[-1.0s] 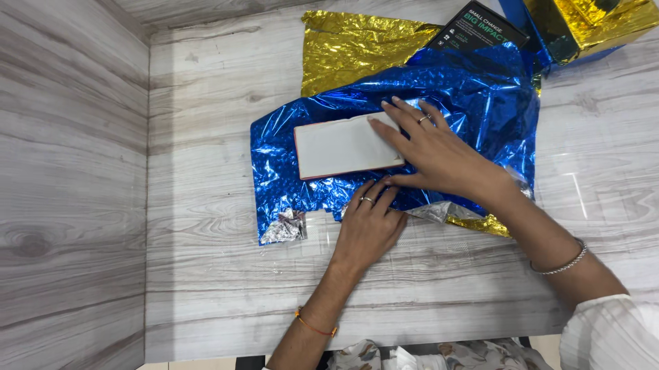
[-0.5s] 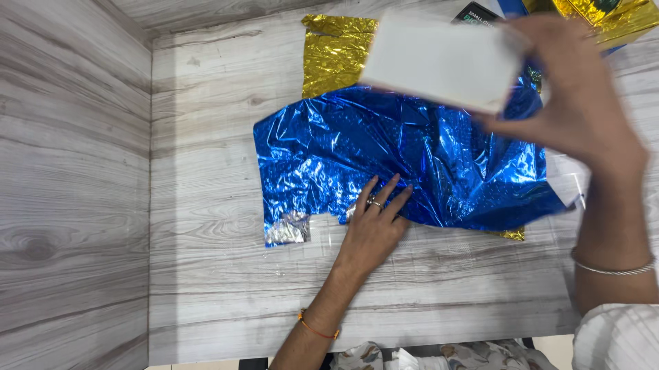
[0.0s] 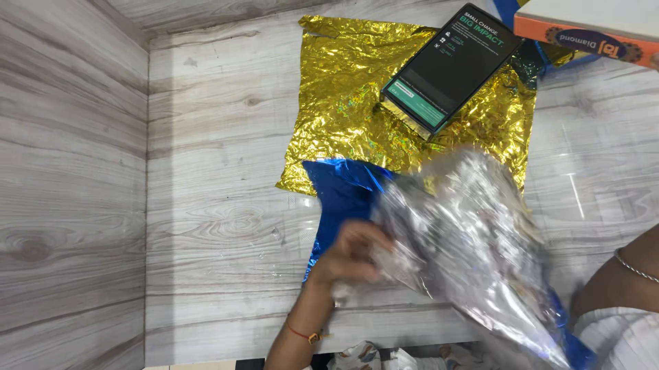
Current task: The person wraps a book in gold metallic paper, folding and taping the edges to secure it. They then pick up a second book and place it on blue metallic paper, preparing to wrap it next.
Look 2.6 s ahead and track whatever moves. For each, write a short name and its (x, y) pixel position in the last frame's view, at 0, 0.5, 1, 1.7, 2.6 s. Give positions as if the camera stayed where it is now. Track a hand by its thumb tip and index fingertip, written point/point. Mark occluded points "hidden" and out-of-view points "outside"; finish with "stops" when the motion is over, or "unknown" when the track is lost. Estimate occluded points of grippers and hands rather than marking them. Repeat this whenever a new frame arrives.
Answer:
white book with orange edges: (592, 23) (560, 34) (531, 59) (351, 158) (270, 136)
blue and silver metallic paper: (448, 242) (302, 114) (234, 99) (384, 96) (352, 101)
gold metallic paper sheet: (402, 128) (402, 128) (402, 128) (402, 128) (470, 112)
black book with green lettering: (450, 70) (450, 70) (450, 70) (450, 70) (458, 34)
left hand: (371, 268)/(392, 227) (274, 189)/(260, 169) (296, 178)/(236, 173) (272, 192)/(298, 166) (261, 185)/(280, 166)
right hand: (571, 109)/(595, 65) (568, 107)/(586, 67) (557, 106)/(577, 50) (407, 200)/(377, 135) (421, 150)/(411, 104)

